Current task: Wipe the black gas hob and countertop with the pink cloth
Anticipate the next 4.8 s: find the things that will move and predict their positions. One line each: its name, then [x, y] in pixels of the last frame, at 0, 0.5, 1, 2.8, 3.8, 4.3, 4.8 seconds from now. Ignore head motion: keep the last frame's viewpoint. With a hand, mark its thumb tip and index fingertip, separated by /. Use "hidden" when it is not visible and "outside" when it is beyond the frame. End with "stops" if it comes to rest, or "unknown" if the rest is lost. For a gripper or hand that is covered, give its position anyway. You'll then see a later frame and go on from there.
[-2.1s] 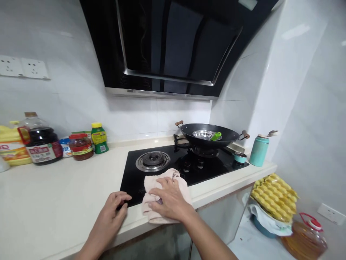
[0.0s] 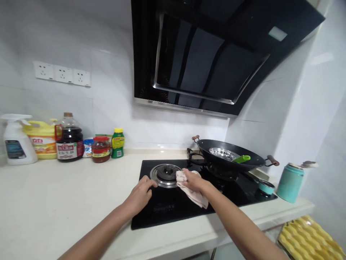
pink cloth: [192, 188] [185, 176] [180, 167] [194, 174] [140, 213] [174, 204] [162, 208]
left hand: [151, 192]/[157, 191] [147, 208]/[157, 205] [167, 213]/[162, 219] [139, 185]/[149, 183] [138, 180]/[143, 179] [136, 180]/[142, 178] [135, 178]/[141, 177]

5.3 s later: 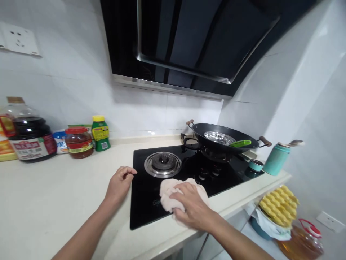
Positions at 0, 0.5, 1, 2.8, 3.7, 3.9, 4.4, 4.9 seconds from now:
pink cloth: [183, 198] [213, 167] [206, 173] [152, 152] [162, 208] [177, 206] [227, 192] [250, 191]
left hand: [131, 176]/[136, 175] [135, 177]/[140, 177] [138, 179]/[142, 180] [127, 176]/[137, 174] [128, 176]/[134, 175] [133, 181]/[138, 181] [121, 227]/[125, 224] [94, 237]/[98, 229]
right hand: [177, 213]/[169, 201] [211, 160]/[210, 152] [205, 160]/[202, 161] [140, 157]/[141, 152] [150, 231]/[145, 214] [168, 227]/[162, 210] [220, 199]/[216, 188] [242, 182]/[238, 176]

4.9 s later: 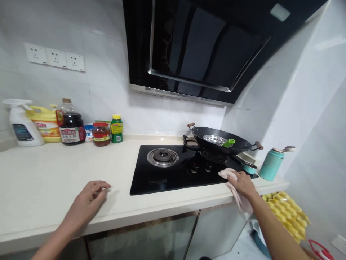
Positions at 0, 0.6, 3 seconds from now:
pink cloth: [237, 188] [159, 201] hidden
right hand: [230, 179]/[228, 174] [146, 196]/[151, 192] [192, 188]/[192, 185]

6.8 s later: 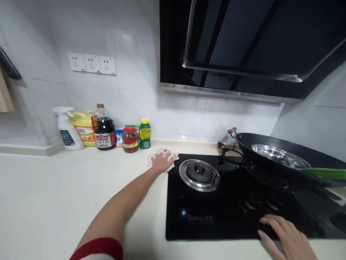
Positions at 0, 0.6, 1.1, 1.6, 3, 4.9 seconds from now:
pink cloth: [163, 159] [162, 242] outside hidden [153, 173] [172, 159]
left hand: [174, 158]/[170, 154] [176, 252]/[178, 225] outside/[93, 257] unknown
right hand: [261, 233]/[260, 223] [267, 237]/[262, 224] [266, 239]/[261, 224] unknown

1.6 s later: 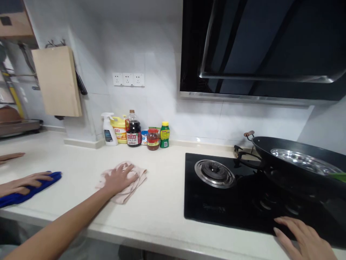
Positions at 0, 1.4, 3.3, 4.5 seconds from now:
pink cloth: hidden [172, 167] [188, 158] [194, 224]

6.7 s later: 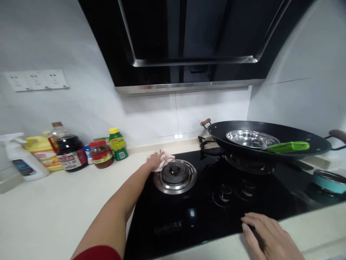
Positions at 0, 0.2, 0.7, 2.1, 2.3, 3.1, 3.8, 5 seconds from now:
pink cloth: [162, 160] [154, 165] [151, 188] [217, 170] [214, 172] outside [252, 255] [279, 226]
left hand: [163, 161]/[161, 156] [159, 166]/[158, 161] [158, 183]/[158, 175] [236, 181]/[226, 163] [228, 178]/[224, 168] [219, 257]/[218, 216] [153, 207]/[160, 206] [160, 214]/[166, 216]
right hand: [242, 229]/[241, 221] [241, 228]/[240, 222] [240, 228]/[239, 223] [244, 224]/[238, 220] [247, 225]/[239, 220] [211, 232]/[206, 202] [249, 232]/[238, 218] [271, 210]/[269, 195]

